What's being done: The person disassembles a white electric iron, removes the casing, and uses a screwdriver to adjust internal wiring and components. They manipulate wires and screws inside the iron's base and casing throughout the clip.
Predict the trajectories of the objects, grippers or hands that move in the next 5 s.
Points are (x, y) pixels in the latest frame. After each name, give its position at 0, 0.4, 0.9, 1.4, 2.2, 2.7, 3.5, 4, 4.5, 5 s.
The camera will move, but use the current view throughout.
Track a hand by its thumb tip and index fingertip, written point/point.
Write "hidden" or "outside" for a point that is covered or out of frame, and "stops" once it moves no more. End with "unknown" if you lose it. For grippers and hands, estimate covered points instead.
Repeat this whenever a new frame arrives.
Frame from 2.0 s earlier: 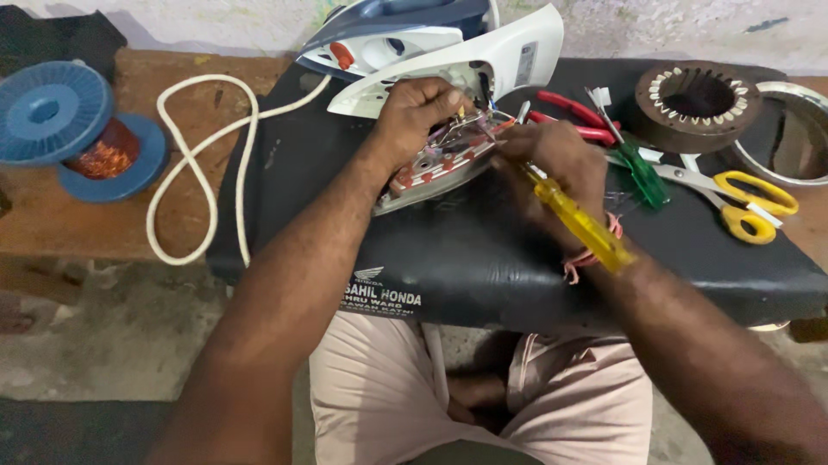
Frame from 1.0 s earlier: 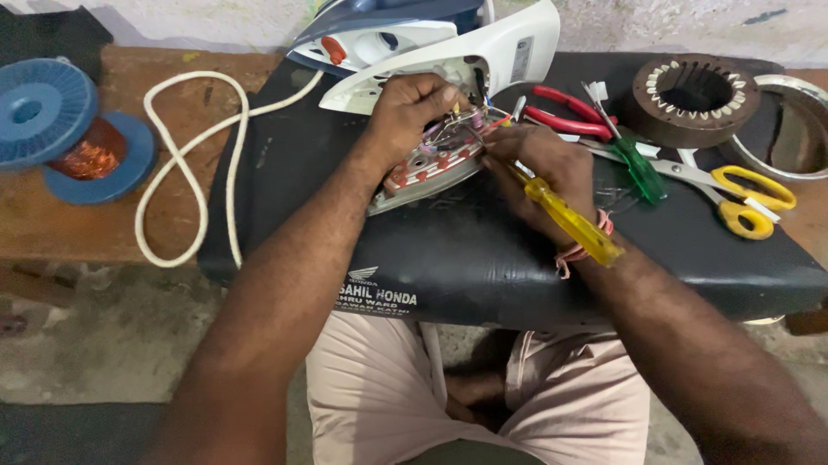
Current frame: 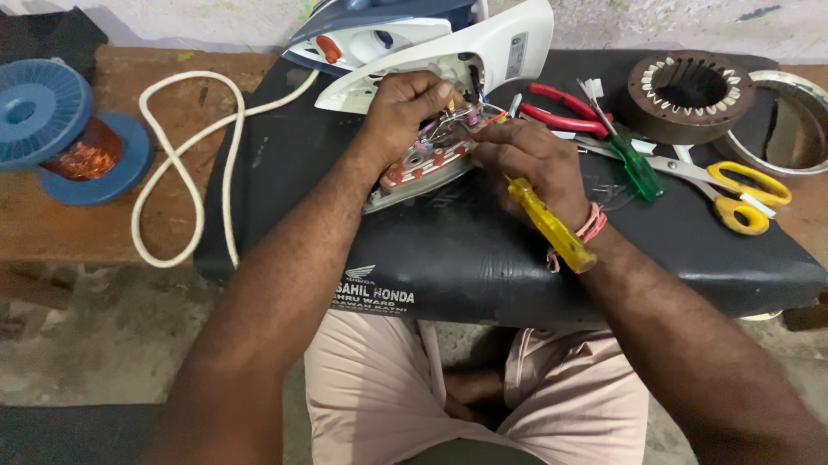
yellow-handled screwdriver: (533, 207) (535, 190) (533, 207) (522, 210) (541, 208) (537, 201) (532, 212) (523, 224) (528, 221) (543, 215)
left hand: (449, 89)/(458, 102) (450, 92)/(458, 103) (453, 94)/(461, 105) (452, 93)/(460, 105) (448, 88)/(453, 104) (452, 88)/(456, 104) (464, 105)/(462, 112) (464, 106)/(463, 113) (463, 103)/(462, 112) (460, 100)/(459, 111)
right hand: (488, 167)/(478, 157) (472, 161)/(473, 151) (483, 170)/(464, 158) (487, 181)/(464, 153) (486, 163)/(473, 152) (489, 166)/(469, 152) (488, 174)/(465, 161) (491, 190)/(465, 161) (489, 182)/(467, 161) (483, 165)/(483, 153)

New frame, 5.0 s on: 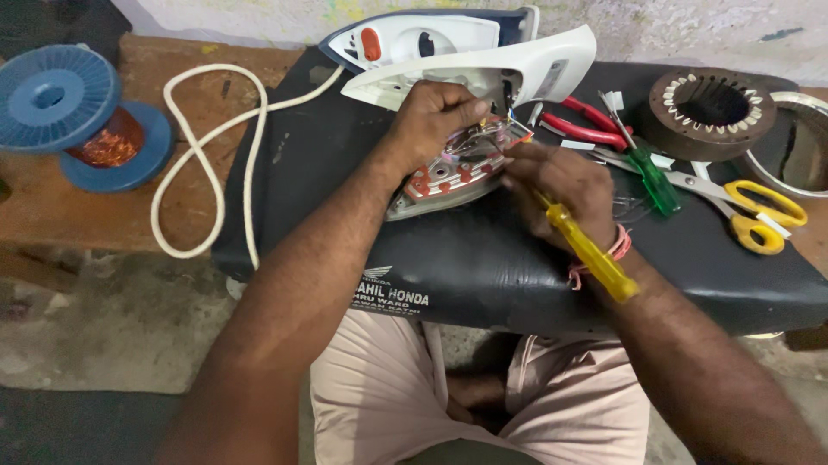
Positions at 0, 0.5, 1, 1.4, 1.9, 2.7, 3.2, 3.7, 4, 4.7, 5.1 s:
yellow-handled screwdriver: (569, 230) (582, 210) (587, 204) (597, 199) (549, 197) (529, 188) stops
iron soleplate with thermostat and wiring: (455, 173) (455, 173) (458, 172) (458, 171) (460, 159) stops
left hand: (486, 108)/(484, 119) (486, 107)/(483, 120) (487, 107)/(482, 121) (489, 106)/(484, 118) (469, 91)/(476, 102) (463, 89)/(477, 92) (470, 94)/(466, 99) (475, 96)/(467, 100) (470, 94)/(474, 95) (466, 92)/(479, 94) (463, 91)/(469, 93)
right hand: (509, 176)/(511, 164) (502, 170)/(516, 153) (504, 167)/(520, 150) (508, 163)/(522, 153) (541, 137)/(545, 123) (517, 157)/(528, 130) stops

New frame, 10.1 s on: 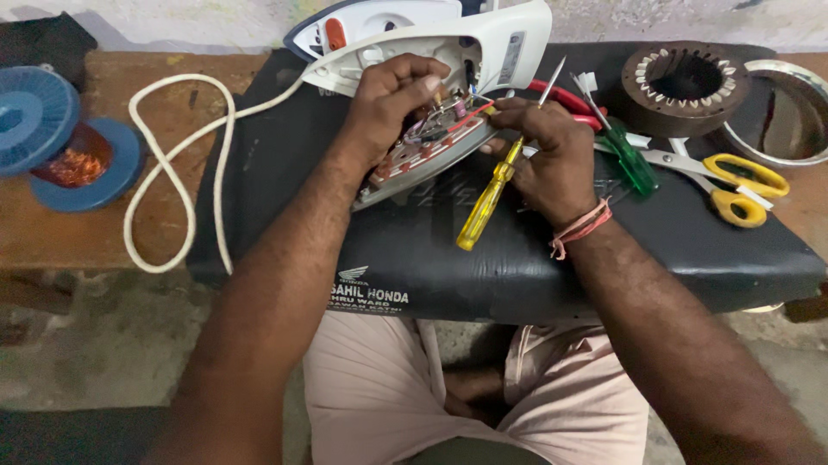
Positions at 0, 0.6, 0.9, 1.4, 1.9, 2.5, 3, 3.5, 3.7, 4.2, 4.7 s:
left hand: (430, 84)/(439, 77) (432, 85)/(437, 86) (437, 86)/(437, 89) (438, 90)/(440, 86) (439, 92)/(442, 91) (437, 99)/(438, 94) (439, 94)/(440, 95) (436, 94)/(439, 97) (435, 94)/(438, 96) (438, 101)/(441, 105) (435, 89)/(437, 92)

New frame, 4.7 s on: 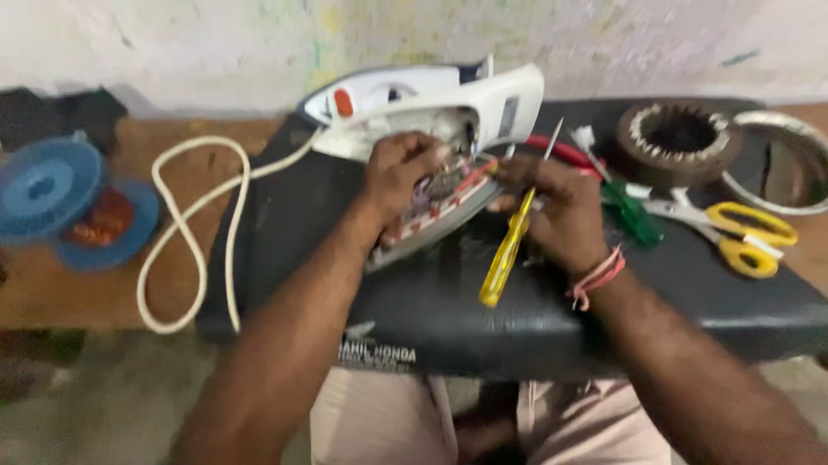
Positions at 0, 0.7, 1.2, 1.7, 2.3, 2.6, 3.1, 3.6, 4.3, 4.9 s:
yellow-handled screwdriver: (517, 227) (523, 215) (639, 201) (591, 118) (584, 153) (562, 183) (565, 177) (551, 188) (536, 209) (537, 209)
right hand: (494, 205)/(499, 174) (497, 199)/(504, 171) (580, 143)/(541, 124) (481, 147)/(478, 138) (479, 171)/(486, 166) (464, 177)/(474, 168) (470, 175)/(481, 161) (466, 181)/(484, 166) (472, 198)/(460, 178) (479, 195)/(462, 187)

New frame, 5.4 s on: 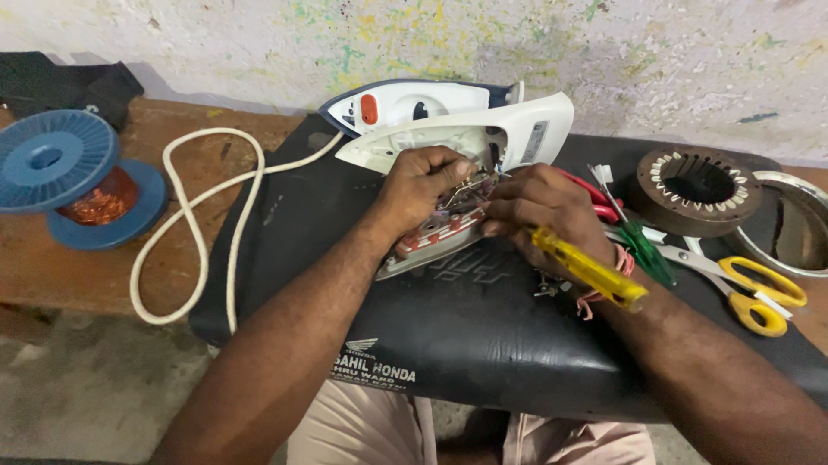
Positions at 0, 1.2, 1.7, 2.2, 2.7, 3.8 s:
yellow-handled screwdriver: (563, 253) (537, 171) (532, 177) stops
left hand: (466, 168)/(472, 172) (453, 161)/(468, 157) (453, 161)/(462, 161) (459, 164)/(455, 170) (454, 163)/(465, 166) (457, 164)/(461, 162)
right hand: (491, 227)/(492, 212) (525, 208)/(533, 194) stops

